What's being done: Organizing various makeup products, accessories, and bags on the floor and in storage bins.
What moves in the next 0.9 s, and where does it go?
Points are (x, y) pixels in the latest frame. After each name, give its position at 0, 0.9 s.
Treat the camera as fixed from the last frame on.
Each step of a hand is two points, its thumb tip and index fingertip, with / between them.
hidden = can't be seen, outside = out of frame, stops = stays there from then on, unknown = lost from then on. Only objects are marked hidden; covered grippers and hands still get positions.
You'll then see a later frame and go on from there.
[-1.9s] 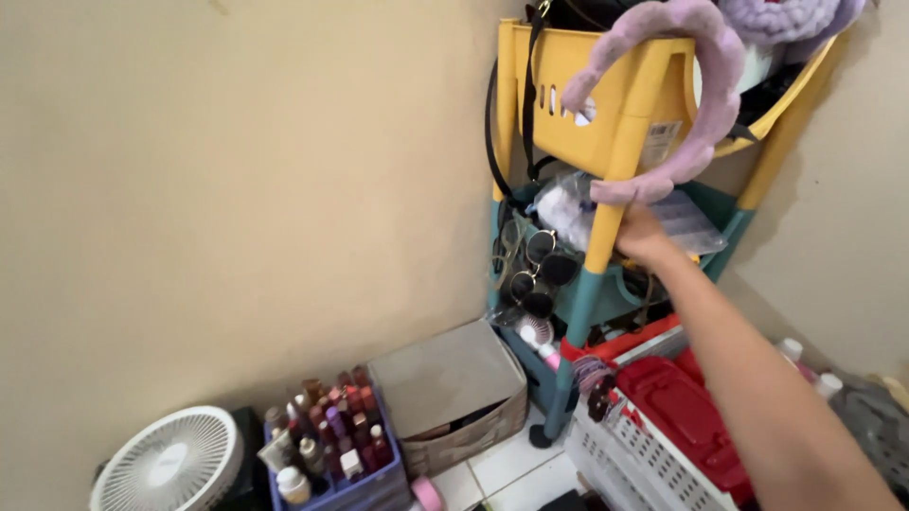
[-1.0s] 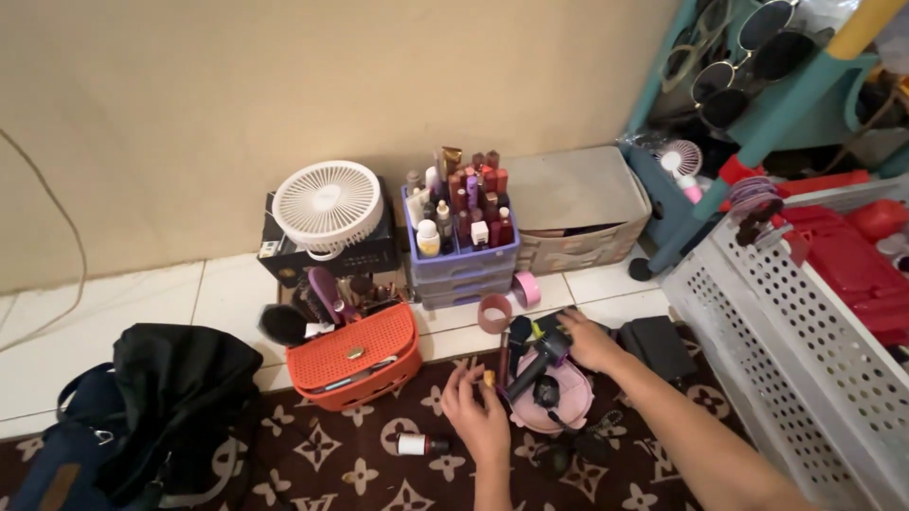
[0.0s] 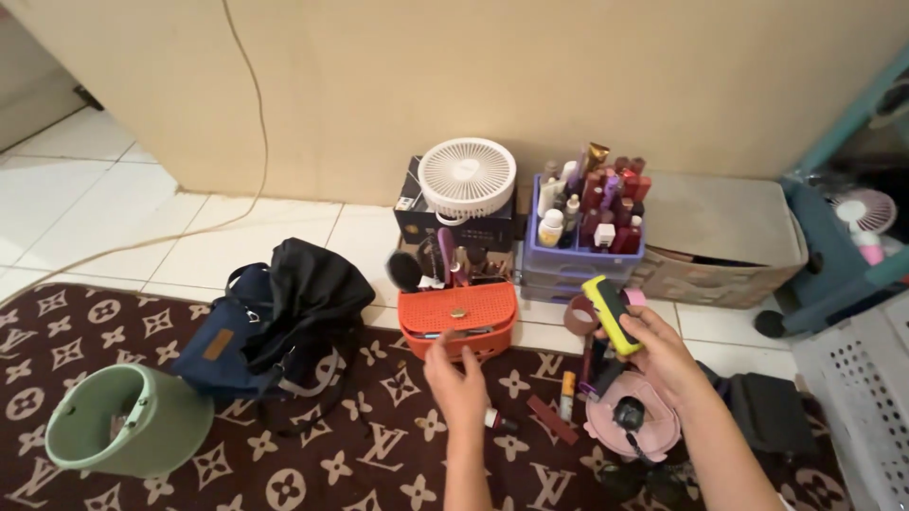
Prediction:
dark green and yellow power bank: (612, 314) (469, 173)
left hand: (469, 348)/(455, 333) (433, 382)/(413, 364)
right hand: (621, 318)/(613, 314) (473, 191)/(483, 167)

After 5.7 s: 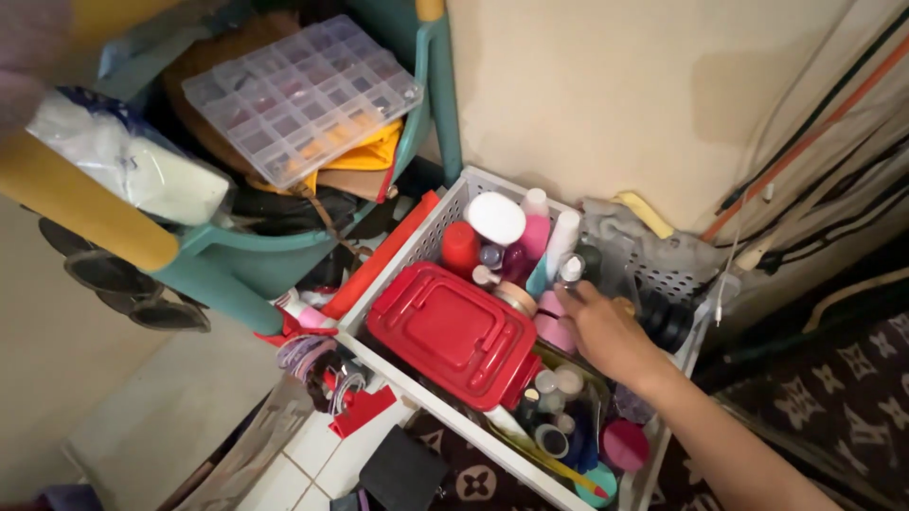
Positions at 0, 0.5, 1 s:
right hand: (568, 320)/(558, 286) (497, 256)/(469, 215) (321, 231)/(259, 162)

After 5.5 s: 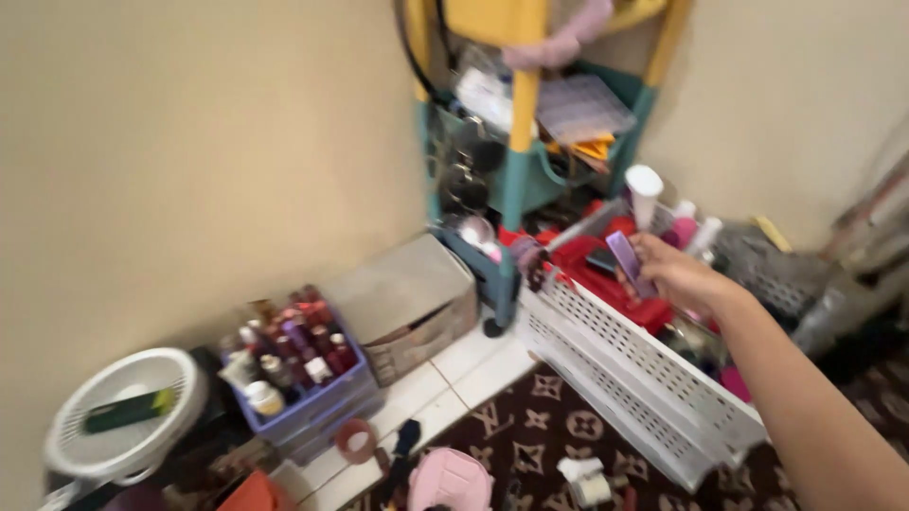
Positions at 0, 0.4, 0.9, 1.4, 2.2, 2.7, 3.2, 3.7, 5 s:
purple rectangular bottle: (629, 264) (450, 339) (268, 413) (245, 425) stops
long dark red cosmetic box: hidden outside outside outside outside (237, 380) (225, 357) (240, 376) (225, 390)
left hand: outside/(425, 507) outside outside outside outside outside outside outside outside
right hand: (637, 281)/(621, 250) (437, 340)/(433, 318) (267, 423)/(261, 400) (241, 437)/(224, 403) outside (277, 367)/(280, 328) (273, 337)/(270, 303) (286, 353)/(272, 328) (278, 370)/(267, 347)

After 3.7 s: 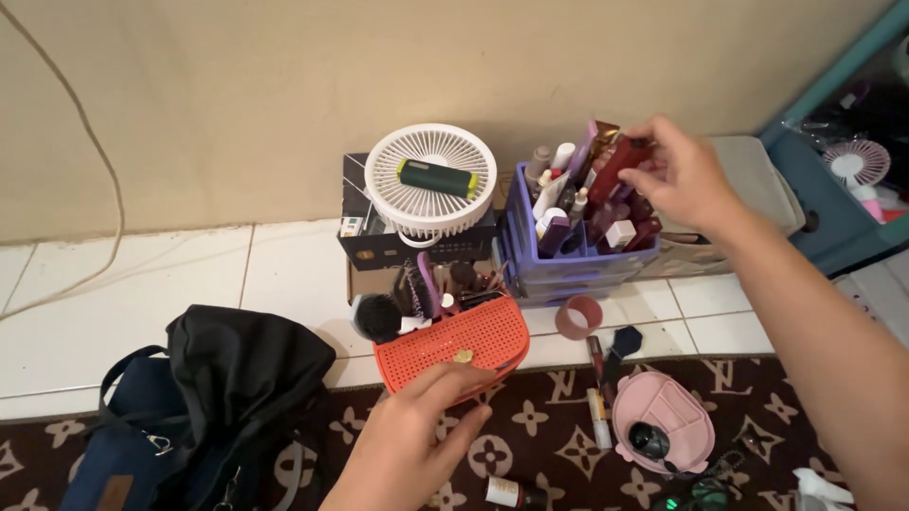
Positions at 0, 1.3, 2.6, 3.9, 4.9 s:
dark lip gloss tube: (595, 358) (595, 358) (595, 358) (618, 149) hidden
left hand: (487, 415)/(487, 382) (523, 433)/(523, 397) (552, 457)/(555, 418) (545, 464)/(550, 417) (557, 468)/(560, 431)
right hand: (625, 174)/(630, 138) (629, 187)/(633, 156) (688, 256)/(684, 238) (617, 151)/(628, 148) (587, 196)/(586, 163)

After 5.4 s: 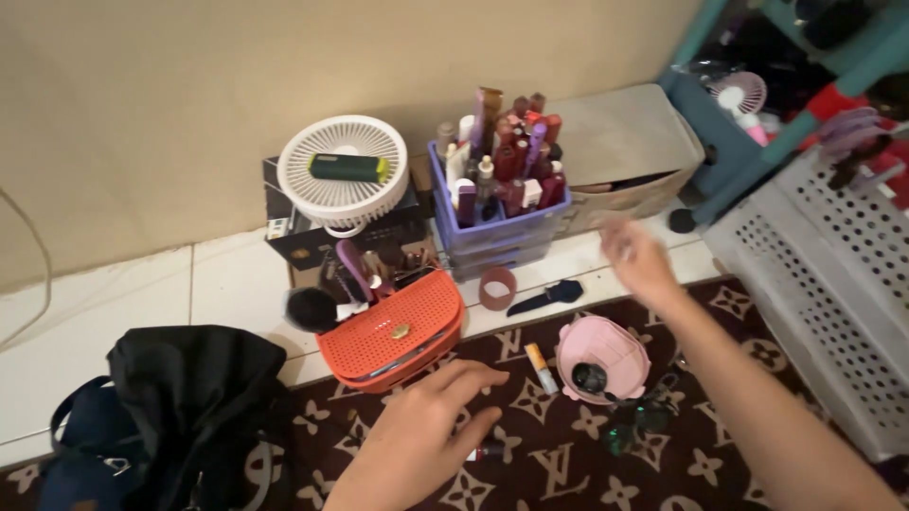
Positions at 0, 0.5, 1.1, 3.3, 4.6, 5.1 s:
black wristwatch: (589, 378) (594, 363) (667, 279) hidden hidden hidden
pink round lidded container: (602, 361) (602, 361) (602, 361) (602, 361) (690, 152) (586, 104)
left hand: (495, 419)/(498, 381) (534, 427)/(537, 378) (556, 363)/(557, 335) (591, 496)/(582, 483) (484, 437)/(470, 447) unknown
right hand: (605, 254)/(599, 235) (573, 381)/(570, 347) (639, 258)/(624, 241) outside (706, 173)/(698, 168) (586, 124)/(591, 112)

